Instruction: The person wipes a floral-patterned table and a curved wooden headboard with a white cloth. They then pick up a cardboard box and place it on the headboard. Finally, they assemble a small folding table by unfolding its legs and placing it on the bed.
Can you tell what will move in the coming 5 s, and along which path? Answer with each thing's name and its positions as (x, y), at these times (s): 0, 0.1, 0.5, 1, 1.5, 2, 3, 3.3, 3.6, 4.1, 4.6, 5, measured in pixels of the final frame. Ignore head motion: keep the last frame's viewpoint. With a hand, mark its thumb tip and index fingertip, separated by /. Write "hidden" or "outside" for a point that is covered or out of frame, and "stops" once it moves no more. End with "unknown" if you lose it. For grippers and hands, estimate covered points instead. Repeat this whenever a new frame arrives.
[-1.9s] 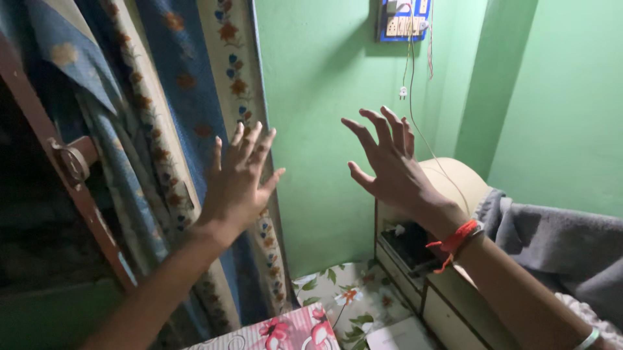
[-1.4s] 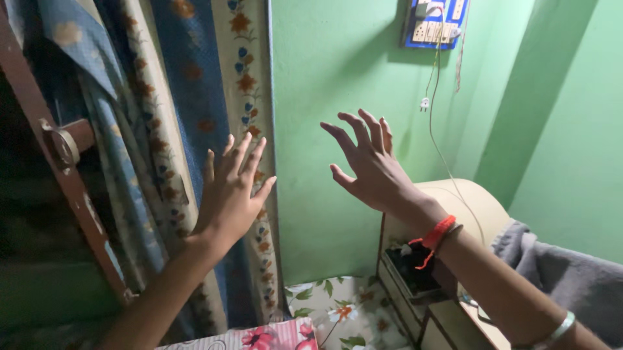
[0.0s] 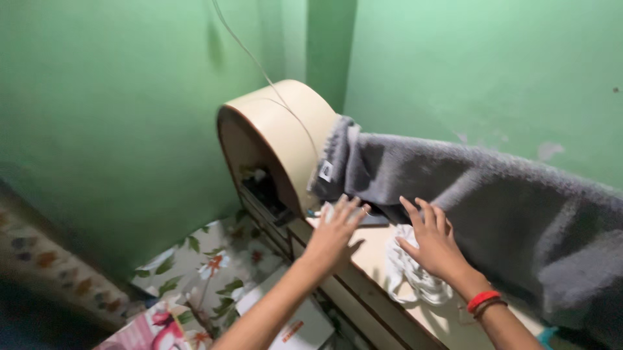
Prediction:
white cloth: (413, 270) (413, 270) (423, 279) (337, 235) outside outside outside outside outside outside outside outside
left hand: (364, 241)/(365, 206) (389, 268)/(394, 231) (408, 286)/(414, 254) (329, 238)/(329, 212) outside/(68, 348) outside outside outside outside outside outside outside
right hand: (397, 240)/(405, 199) (408, 256)/(414, 215) (419, 278)/(426, 253) (339, 223)/(344, 209) outside/(85, 341) outside outside/(170, 348) outside/(92, 347) outside outside outside outside

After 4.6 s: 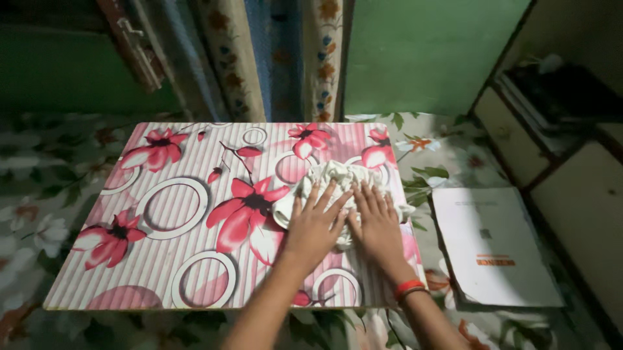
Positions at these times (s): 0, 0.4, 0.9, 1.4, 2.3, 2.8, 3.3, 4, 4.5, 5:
white cloth: (339, 197) (230, 226) (125, 214) (286, 135) (311, 158) stops
science book with white and dark covers: (492, 246) (492, 246) (492, 246) (492, 246) (492, 246) (486, 248) (482, 242) (483, 248) (495, 216) (561, 90)
left hand: (346, 214)/(351, 188) (235, 254)/(242, 222) (136, 238)/(136, 206) (292, 149)/(291, 126) (318, 165)/(309, 145) (322, 163)/(311, 143) (337, 165)/(325, 148) (335, 165)/(322, 150) (338, 168)/(325, 151) (429, 161)/(417, 156)
right hand: (351, 214)/(358, 185) (236, 250)/(258, 215) (136, 230)/(148, 194) (295, 147)/(305, 125) (420, 202)/(428, 185) (442, 269)/(467, 251) (459, 255)/(464, 255) (449, 282)/(464, 251) (514, 244)/(524, 221) outside

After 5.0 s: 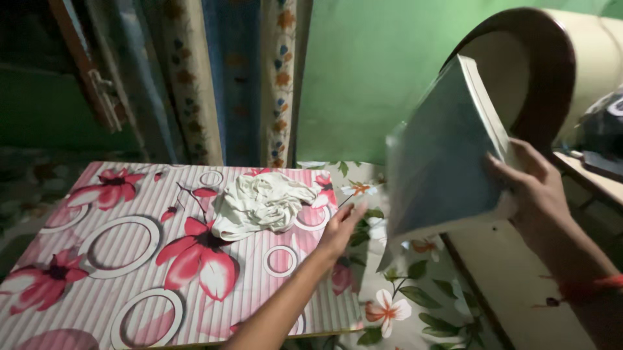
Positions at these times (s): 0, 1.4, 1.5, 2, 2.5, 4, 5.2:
white cloth: (261, 202) (261, 202) (261, 202) (261, 202) (261, 202) (261, 202) (402, 183)
science book with white and dark covers: (448, 156) (539, 262) (539, 252) (592, 269) stops
left hand: (363, 204)/(356, 201) (536, 258)/(488, 251) (546, 273)/(497, 258) outside/(605, 196) outside (418, 175)/(438, 104) (390, 143)/(389, 134)
right hand: (490, 162)/(492, 143) (570, 268)/(578, 262) (561, 274)/(567, 264) (613, 274)/(620, 254) outside (472, 144)/(509, 66) (388, 191)/(412, 151)

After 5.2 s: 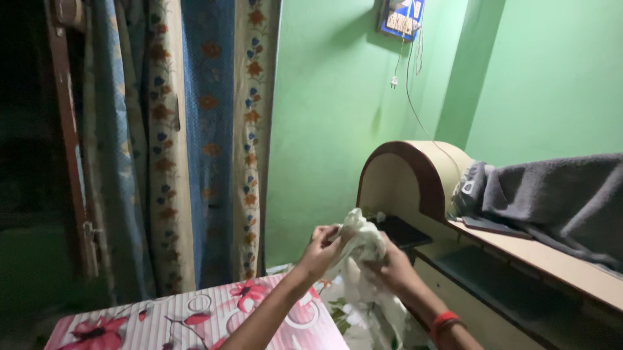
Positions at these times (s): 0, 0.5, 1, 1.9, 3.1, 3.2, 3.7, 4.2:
white cloth: (365, 258) (327, 248) (343, 222) (331, 239) (568, 210) (577, 215) (539, 219) (570, 272)
small flower night lamp with white plug: (377, 218) (377, 218) (377, 218) (363, 204) outside outside outside outside
left hand: (350, 231)/(344, 225) (335, 249)/(324, 232) (344, 232)/(342, 217) (333, 239)/(323, 235) (577, 205)/(554, 173) (587, 209)/(566, 181) (550, 209)/(528, 183) (580, 293)/(560, 264)
right hand: (359, 265)/(365, 233) (340, 245)/(341, 229) (381, 223)/(378, 214) (359, 217)/(370, 209) outside outside outside (606, 229)/(609, 224)

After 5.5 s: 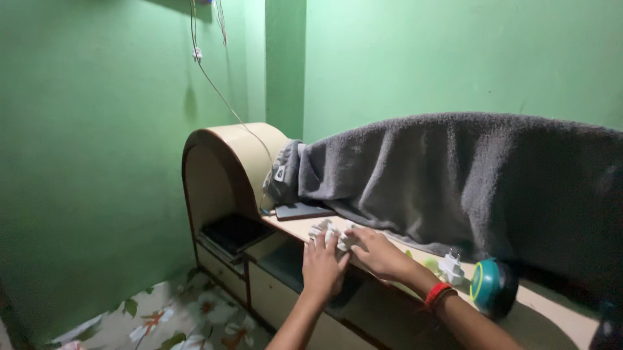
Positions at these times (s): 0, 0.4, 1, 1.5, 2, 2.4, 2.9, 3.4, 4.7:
white cloth: (333, 236) (361, 250) (335, 290) (199, 272) (118, 261) (206, 214) (235, 136) (218, 143) (262, 150)
left hand: (351, 257)/(338, 235) (330, 234)/(337, 230) (309, 265)/(321, 276) (167, 260)/(178, 243) (51, 231)/(89, 220) (164, 189)/(168, 171) (231, 137)/(229, 124) (219, 139)/(210, 139) (275, 148)/(267, 139)
right hand: (355, 248)/(349, 231) (354, 275)/(358, 234) (355, 302)/(355, 270) (198, 251)/(201, 248) (172, 220)/(167, 231) (257, 197)/(243, 193) (243, 147)/(248, 137) (222, 142)/(223, 136) (268, 144)/(273, 139)

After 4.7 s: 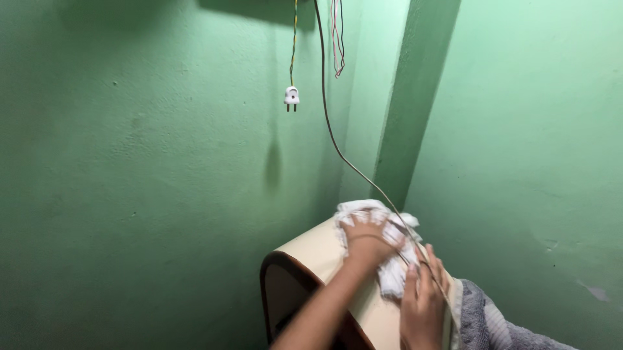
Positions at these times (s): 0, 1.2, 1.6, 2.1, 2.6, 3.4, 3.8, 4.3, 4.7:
white cloth: (380, 238) (336, 243) (329, 238) (347, 288) (368, 233) (334, 269) (374, 238) (289, 249) (372, 292)
left hand: (405, 244)/(384, 215) (355, 238)/(339, 219) (342, 225)/(326, 220) (383, 302)/(365, 260) (384, 234)/(373, 208) (348, 273)/(334, 242) (389, 233)/(375, 212) (292, 240)/(284, 238) (384, 332)/(392, 287)
right hand: (416, 274)/(419, 255) (360, 250)/(354, 227) (354, 232)/(343, 218) (392, 305)/(390, 276) (387, 240)/(392, 221) (390, 228)/(382, 211) (416, 222)/(412, 210) (409, 229)/(408, 215) (405, 230)/(399, 227)

